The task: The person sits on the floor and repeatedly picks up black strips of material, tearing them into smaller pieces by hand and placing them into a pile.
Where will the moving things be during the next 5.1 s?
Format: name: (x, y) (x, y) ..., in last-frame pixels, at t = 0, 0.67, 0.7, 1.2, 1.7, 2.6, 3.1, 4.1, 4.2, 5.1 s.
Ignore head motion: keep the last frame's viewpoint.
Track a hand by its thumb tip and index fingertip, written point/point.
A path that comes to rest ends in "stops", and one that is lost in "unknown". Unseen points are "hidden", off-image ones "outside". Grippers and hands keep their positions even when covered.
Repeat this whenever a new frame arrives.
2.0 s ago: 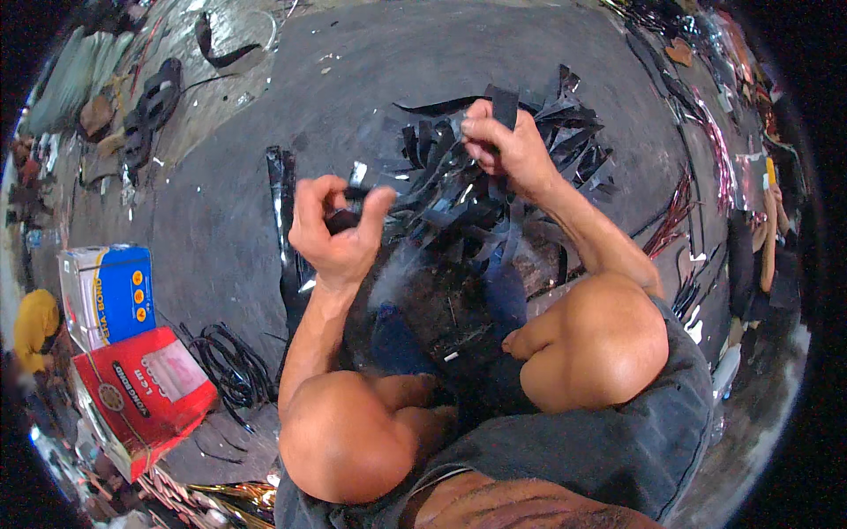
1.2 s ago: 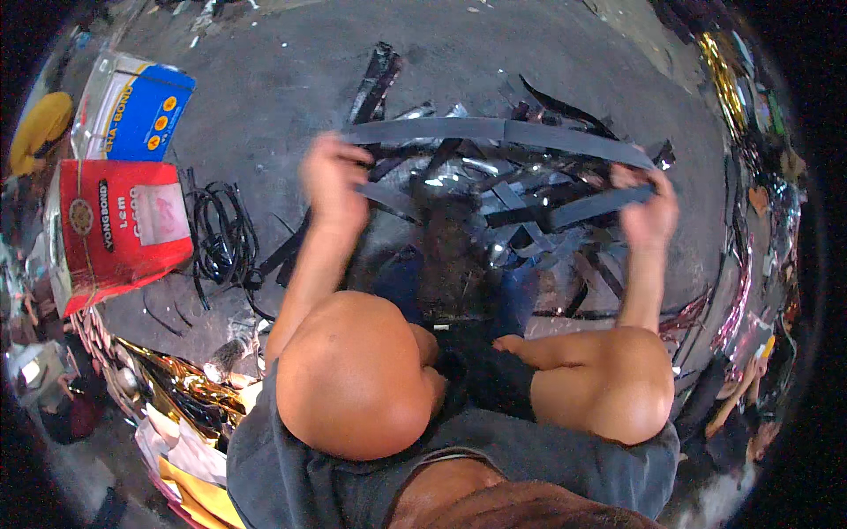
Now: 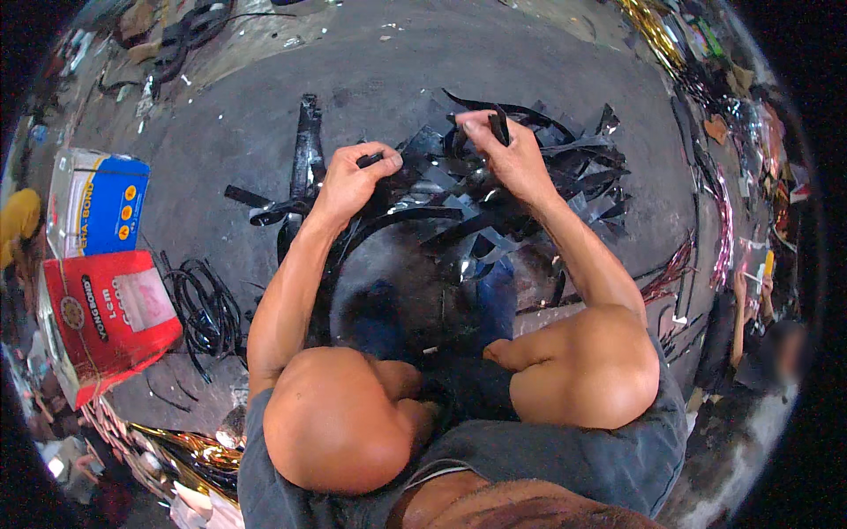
black strip: (499, 128) (516, 131) (515, 131) (512, 134) (511, 131) (627, 186) (498, 160) (503, 213) (518, 183) hidden
black strip: (394, 169) (385, 121) (384, 122) (401, 120) (442, 154) hidden hidden hidden hidden hidden
black strip: hidden hidden hidden hidden hidden (377, 198) (381, 164) (463, 161) (462, 162) (370, 130)
left hand: (398, 162)/(399, 167) (384, 136)/(365, 131) (381, 134)/(360, 128) (395, 128)/(387, 125) (424, 130)/(406, 137) (250, 175)/(221, 179) (377, 165)/(377, 169) (443, 196)/(426, 208) (439, 210)/(415, 221) (366, 171)/(358, 165)
right hand: (469, 126)/(465, 129) (480, 135)/(473, 143) (483, 134)/(476, 143) (487, 137)/(480, 147) (479, 139)/(479, 145) (643, 137)/(642, 131) (471, 166)/(472, 185) (461, 139)/(477, 144) (508, 92)/(510, 98) (533, 83)/(515, 104)

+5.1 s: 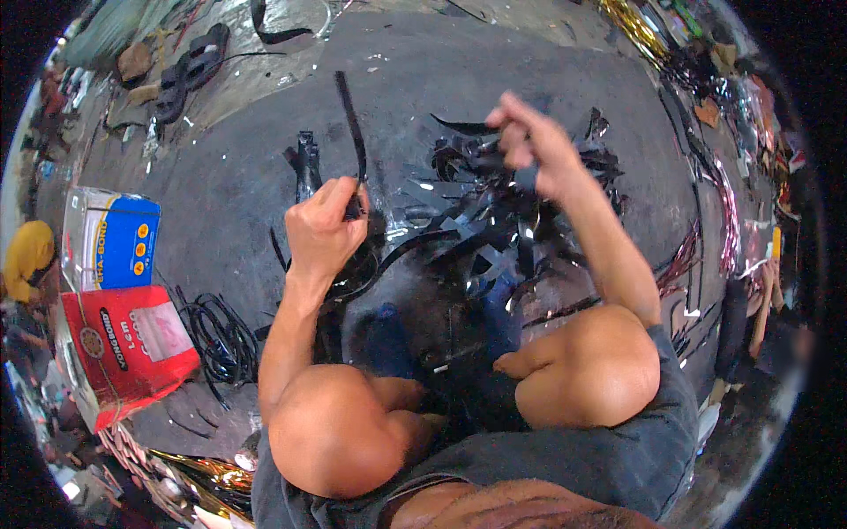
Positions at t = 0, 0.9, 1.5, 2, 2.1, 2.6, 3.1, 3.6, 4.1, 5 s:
black strip: (359, 165) (419, 192) (203, 297) hidden hidden hidden hidden hidden hidden hidden
black strip: (404, 246) (404, 246) (404, 246) (404, 246) (422, 240) (419, 245) (458, 177) (395, 158) (453, 145) (234, 238)
left hand: (360, 203)/(352, 198) (442, 195)/(422, 213) (151, 321)/(155, 311) (403, 245)/(386, 223) (413, 259)/(400, 243) (396, 261)/(389, 247) (446, 206)/(441, 213) (389, 177)/(385, 170) (423, 186)/(420, 142) (150, 257)/(158, 247)
right hand: (510, 98)/(496, 122) (438, 178)/(440, 189) (673, 159)/(665, 157) (563, 134)/(584, 128) (524, 161)/(544, 146) (474, 208)/(479, 207) (455, 171)/(466, 170) (512, 112)/(500, 135) (507, 124)/(495, 125) (676, 138)/(670, 131)

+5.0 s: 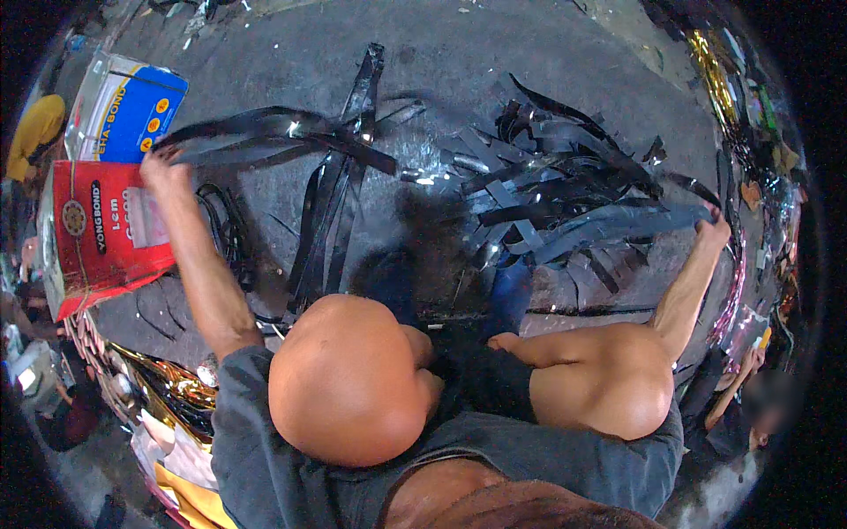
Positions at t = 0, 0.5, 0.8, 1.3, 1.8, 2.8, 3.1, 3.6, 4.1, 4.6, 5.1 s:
black strip: (265, 128) (555, 68) (658, 64) (575, 181) hidden hidden hidden hidden hidden hidden hidden
black strip: hidden hidden hidden (356, 83) (342, 113) (501, 163) (494, 167) (519, 171) (508, 104) (450, 136) (418, 129)
left hand: (166, 129)/(178, 121) outside (574, 128)/(569, 41) (419, 117)/(400, 105) (339, 136)/(329, 134) (466, 207)/(463, 183) (435, 192)/(440, 161) (485, 194)/(512, 142) (376, 83)/(408, 70) (504, 195)/(473, 195) (460, 184)/(456, 185)
right hand: (722, 203)/(719, 195) (522, 92)/(528, 31) unknown

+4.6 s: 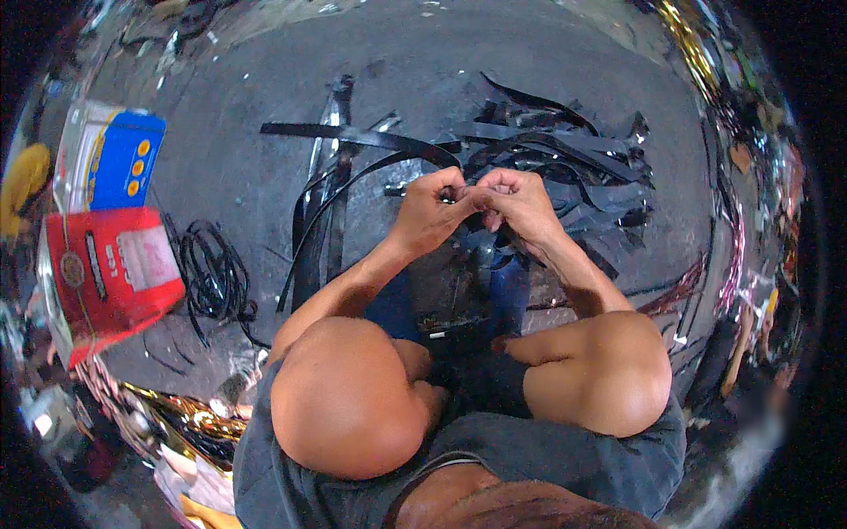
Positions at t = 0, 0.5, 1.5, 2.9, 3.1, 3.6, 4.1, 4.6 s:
black strip: (423, 151) (388, 150) (456, 161) (604, 105) (511, 84) (640, 99) (609, 184) (549, 165)
black strip: hidden hidden hidden hidden hidden (399, 119) (399, 119) (344, 134)
left hand: (486, 201)/(455, 205) (439, 198)/(436, 199) (430, 162)/(430, 158) (256, 123)/(272, 126) (491, 12)/(480, 13) (615, 89)/(606, 112) (581, 171)/(536, 138) (360, 158)/(348, 156)
right hand: (474, 188)/(475, 197) (509, 168)/(497, 184) (500, 159)/(487, 184) (590, 112)/(615, 86) (470, 143)/(495, 54) unknown

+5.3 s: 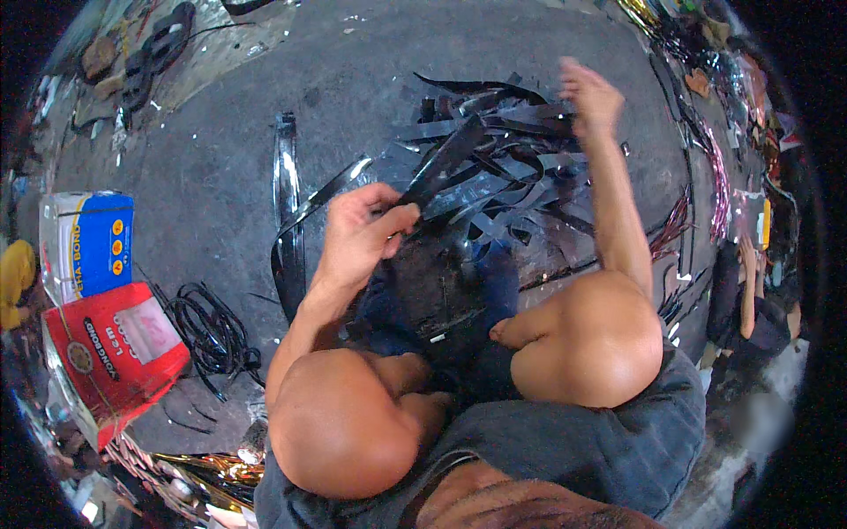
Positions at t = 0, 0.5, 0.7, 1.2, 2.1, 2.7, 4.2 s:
black strip: (426, 179) (437, 147) (448, 145) (296, 214) (669, 176) hidden (427, 193)
left hand: (415, 208)/(412, 216) (381, 180)/(389, 161) (378, 181)/(393, 162) (437, 191)/(410, 214) (143, 251)/(156, 246) (434, 209)/(425, 231) (345, 209)/(331, 191)
right hand: (571, 64)/(563, 64) (474, 82)/(460, 139) (477, 99)/(479, 139) (426, 183)/(431, 205) (677, 141)/(666, 139) (452, 344)/(403, 311) (617, 105)/(622, 107)

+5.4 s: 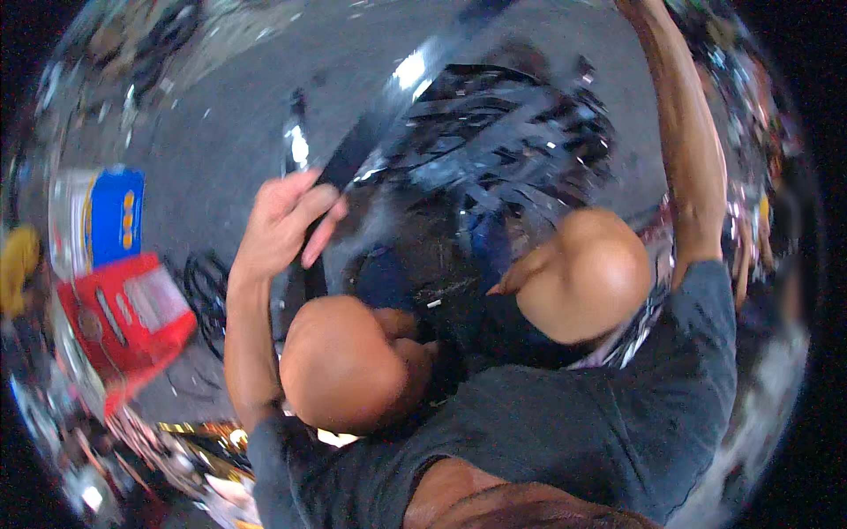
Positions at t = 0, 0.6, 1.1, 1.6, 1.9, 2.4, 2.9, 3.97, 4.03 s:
black strip: (390, 106) outside (373, 4) (313, 53) (352, 259) (507, 34) (405, 92) (391, 10) outside
black strip: (299, 145) (299, 145) (299, 145) (299, 145) (299, 145) (276, 149) (300, 119) (350, 113) (349, 100)
left hand: (331, 189)/(334, 215) outside outside (199, 157)/(215, 143) (174, 327)/(179, 318) (301, 151)/(286, 150) (313, 142)/(318, 139) (362, 78)/(361, 88) (368, 48)/(369, 62)
right hand: outside outside outside outside (649, 33)/(637, 24) (471, 43)/(482, 46) (370, 126)/(372, 116) (344, 54)/(369, 61) (346, 33)/(365, 40)

